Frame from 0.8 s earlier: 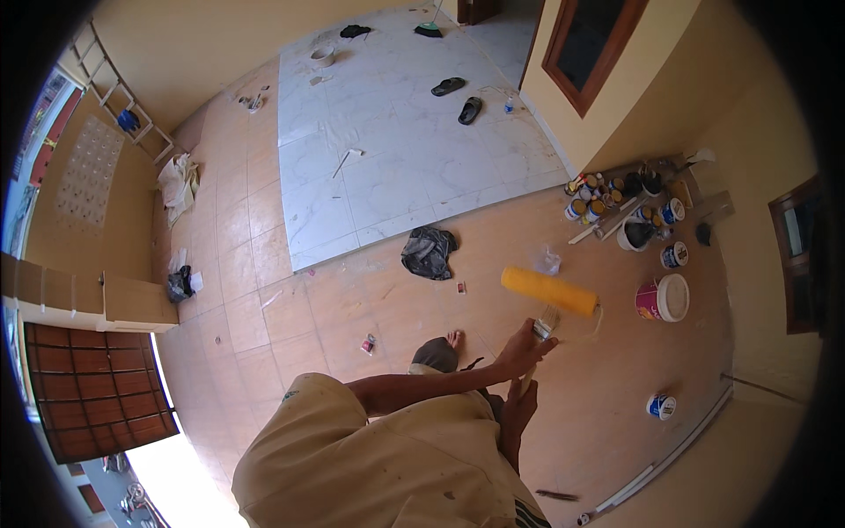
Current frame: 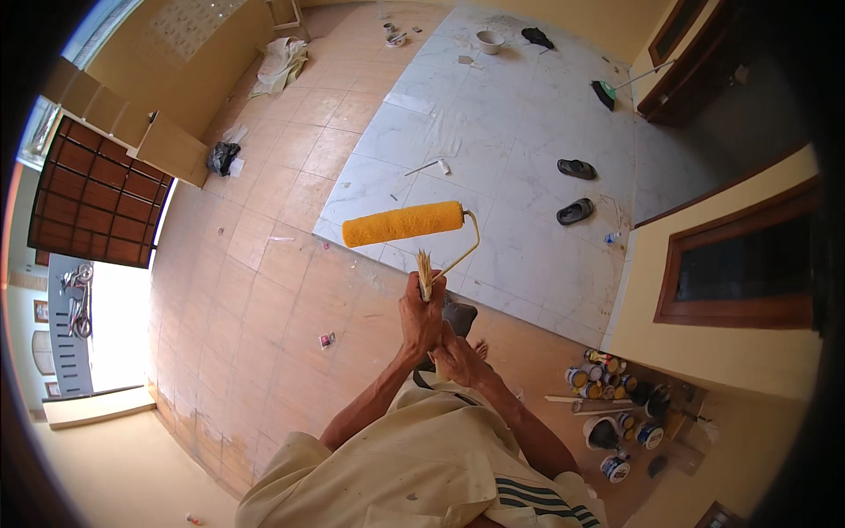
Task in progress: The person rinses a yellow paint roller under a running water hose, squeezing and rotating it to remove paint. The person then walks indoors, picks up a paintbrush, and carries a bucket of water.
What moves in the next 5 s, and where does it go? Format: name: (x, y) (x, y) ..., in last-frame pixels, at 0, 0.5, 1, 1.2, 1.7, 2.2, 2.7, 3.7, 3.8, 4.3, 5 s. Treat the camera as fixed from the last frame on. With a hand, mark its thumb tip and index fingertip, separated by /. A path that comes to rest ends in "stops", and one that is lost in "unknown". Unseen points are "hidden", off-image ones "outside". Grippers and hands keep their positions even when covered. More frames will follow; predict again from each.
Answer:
yellow paint roller: (403, 223) (422, 67) (422, 16) (430, 11) outside (467, 22) (485, 17) (488, 20) (482, 20) (464, 15) (439, 57)
small paintbrush: (424, 273) (444, 99) (440, 34) (447, 24) (452, 5) (490, 11) (502, 2) (505, 17) (500, 17) (483, 13) (455, 50)
white plastic bucket with wire handle: (490, 42) (490, 42) (490, 42) (490, 42) (490, 42) (490, 42) (490, 29) (488, 8) (485, 6) (474, 0) (435, 29)
left hand: (443, 276)/(438, 275) (458, 97)/(453, 102) (451, 34)/(448, 39) (460, 24)/(457, 30) (462, 5)/(460, 10) (495, 17)/(494, 19) (509, 8)/(507, 11) (501, 12)/(499, 21) (497, 11)/(495, 19) (483, 6)/(478, 13) (451, 37)/(449, 50)
right hand: (433, 341)/(436, 328) (540, 182)/(541, 183) (602, 222)/(602, 227) (595, 125)/(596, 129) (542, 31)/(542, 37) (509, 54)/(513, 61) (503, 30)/(505, 32) outside outside (488, 18)/(480, 21) outside

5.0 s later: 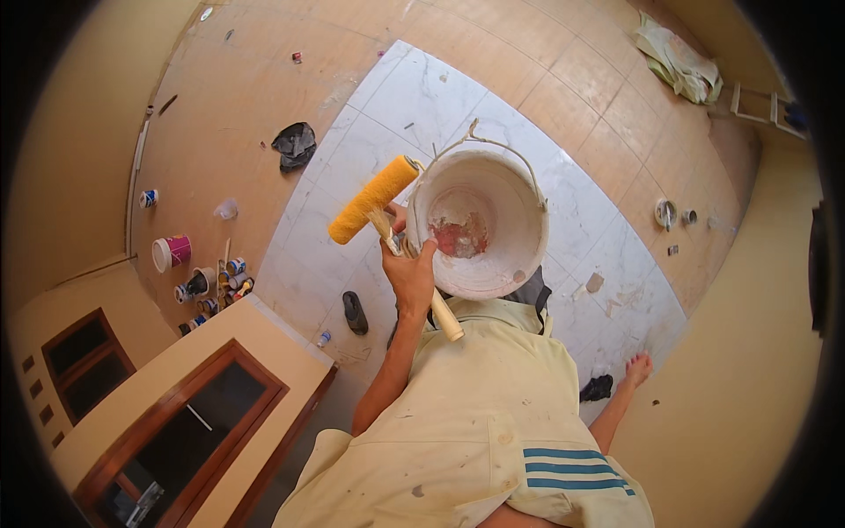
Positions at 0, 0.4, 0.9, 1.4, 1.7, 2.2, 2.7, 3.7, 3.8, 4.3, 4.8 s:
yellow paint roller: (372, 199) (240, 133) (160, 96) (147, 36) outside outside outside outside outside outside outside
small paintbrush: (387, 232) (258, 153) (177, 98) (162, 33) outside outside outside outside outside outside outside
white plastic bucket with wire handle: (478, 222) (335, 132) (290, 21) outside outside outside outside outside outside outside outside
left hand: (431, 240)/(403, 224) (290, 143)/(272, 142) (184, 81)/(183, 94) (166, 24)/(165, 31) outside outside outside outside outside outside outside
right hand: (635, 342)/(632, 346) (375, 131)/(399, 118) (309, 12)/(325, 3) outside outside outside outside outside outside outside outside

